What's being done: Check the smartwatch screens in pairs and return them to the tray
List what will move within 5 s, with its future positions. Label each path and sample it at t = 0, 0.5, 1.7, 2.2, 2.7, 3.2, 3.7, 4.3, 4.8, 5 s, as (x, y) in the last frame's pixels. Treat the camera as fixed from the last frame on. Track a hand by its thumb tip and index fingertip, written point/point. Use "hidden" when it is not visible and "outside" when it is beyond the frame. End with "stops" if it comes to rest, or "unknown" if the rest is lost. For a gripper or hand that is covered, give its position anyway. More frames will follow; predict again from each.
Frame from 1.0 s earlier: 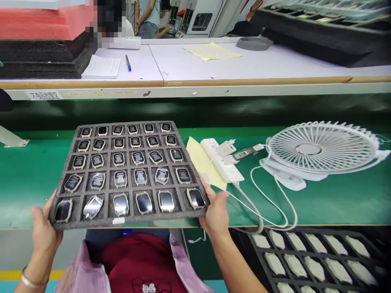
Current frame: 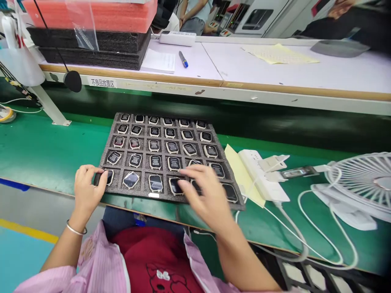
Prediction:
square silver smartwatch: (104, 177) (110, 178) (165, 137) (164, 140) stops
square silver smartwatch: (131, 180) (134, 184) (185, 141) (184, 143) (184, 144) stops
left hand: (107, 171)/(102, 170) (113, 177)/(108, 172) (169, 143)/(163, 132) (168, 145)/(164, 135) (170, 146)/(164, 135) stops
right hand: (181, 180)/(178, 171) (130, 185)/(133, 183) (190, 141)/(179, 132) (190, 145)/(178, 134) stops

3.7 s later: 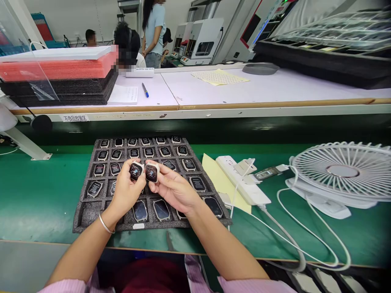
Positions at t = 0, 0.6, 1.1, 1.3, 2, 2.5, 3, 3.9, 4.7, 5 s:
square silver smartwatch: (136, 170) (136, 171) (136, 170) (136, 170) (142, 170) (143, 173) (143, 174) (145, 176) (145, 174) (143, 172)
square silver smartwatch: (151, 173) (152, 173) (152, 173) (152, 173) (158, 170) (159, 172) (159, 173) (162, 174) (160, 173) (158, 171)
left hand: (144, 172)/(139, 161) (144, 172)/(140, 161) (144, 173)/(140, 161) (146, 172)/(140, 161) (143, 169)/(141, 161) (146, 175)/(143, 165) (146, 175)/(142, 166) (146, 176)/(145, 168) (147, 174)/(144, 167) (146, 174)/(144, 164)
right hand: (156, 174)/(148, 162) (157, 174)/(148, 162) (157, 174)/(148, 163) (157, 173)/(149, 162) (161, 167)/(156, 160) (157, 173)/(155, 164) (156, 176)/(154, 164) (157, 173)/(156, 166) (158, 174)/(156, 166) (156, 177)/(155, 164)

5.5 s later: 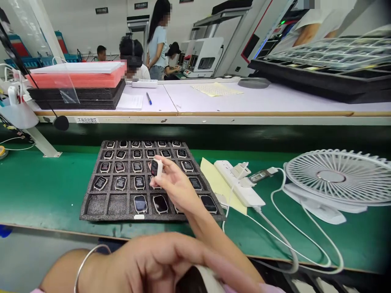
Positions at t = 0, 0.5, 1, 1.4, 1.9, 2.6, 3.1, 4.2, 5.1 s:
square silver smartwatch: (199, 282) (121, 173) (139, 164) (144, 169) (144, 170) (143, 170) (141, 169) (141, 170) (145, 173)
square silver smartwatch: (156, 168) (207, 242) (157, 163) (159, 168) (157, 169) (156, 170) (159, 168) (156, 169) (159, 171)
right hand: (154, 178)/(156, 157) (196, 255)/(186, 210) (162, 157)/(155, 155) (165, 162)/(157, 160) (159, 169)/(156, 162) (156, 178)/(154, 162) (158, 175)/(157, 160) (155, 174)/(154, 161) (154, 175)/(155, 164)

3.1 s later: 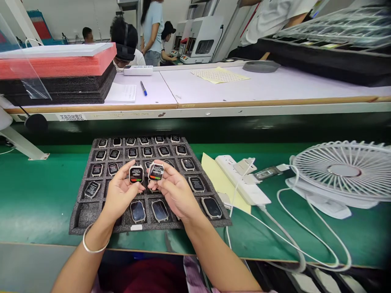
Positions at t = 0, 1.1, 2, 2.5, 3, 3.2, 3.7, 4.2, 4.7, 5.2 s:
left hand: (143, 182)/(135, 161) (143, 181)/(136, 162) (139, 181)/(139, 166) (136, 181)/(136, 165) stops
right hand: (155, 181)/(154, 162) (152, 180)/(150, 164) (151, 180)/(152, 167) (153, 171)/(151, 166) (149, 182)/(150, 163) (154, 173)/(151, 166) (152, 181)/(151, 169) (150, 183)/(153, 168) (150, 183)/(155, 169) (156, 173)/(155, 171)

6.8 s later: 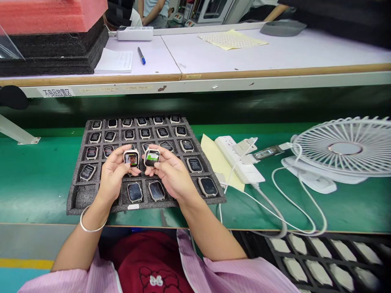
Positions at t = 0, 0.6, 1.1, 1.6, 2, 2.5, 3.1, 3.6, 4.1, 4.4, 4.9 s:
square silver smartwatch: (131, 159) (131, 158) (132, 158) (132, 158) (130, 158) (107, 82) hidden hidden hidden hidden (121, 114)
square silver smartwatch: (152, 158) (153, 159) (152, 158) (155, 158) (149, 160) (142, 80) hidden hidden hidden hidden (152, 115)
left hand: (132, 164)/(130, 148) (132, 163)/(130, 147) (136, 165)/(131, 147) (136, 166)/(131, 147) (131, 166)/(129, 145) (111, 99)/(103, 42) unknown
right hand: (153, 164)/(149, 147) (154, 155)/(150, 148) (150, 165)/(149, 148) (150, 164)/(151, 150) (146, 166)/(145, 149) (152, 47)/(135, 48) unknown

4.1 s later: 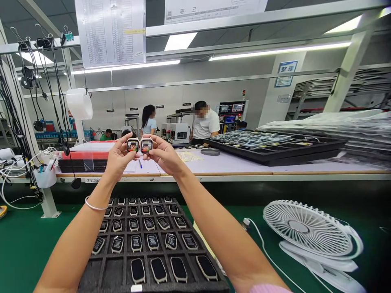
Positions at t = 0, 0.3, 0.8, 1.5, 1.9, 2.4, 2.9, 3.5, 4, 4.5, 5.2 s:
square silver smartwatch: (133, 146) (132, 147) (136, 191) (138, 220) (138, 221) (137, 223) (138, 223) (138, 223) (115, 234) (82, 249) (90, 266)
square silver smartwatch: (147, 146) (145, 147) (148, 192) (149, 221) (150, 222) (149, 223) (150, 223) (150, 224) (151, 236) (153, 255) (115, 260)
left hand: (138, 152)/(132, 134) (138, 153)/(132, 135) (141, 199)/(136, 180) (142, 225)/(138, 210) (142, 226)/(138, 211) (141, 226)/(138, 213) stops
right hand: (148, 153)/(143, 137) (147, 154)/(142, 139) (149, 201)/(145, 184) (150, 227)/(146, 213) stops

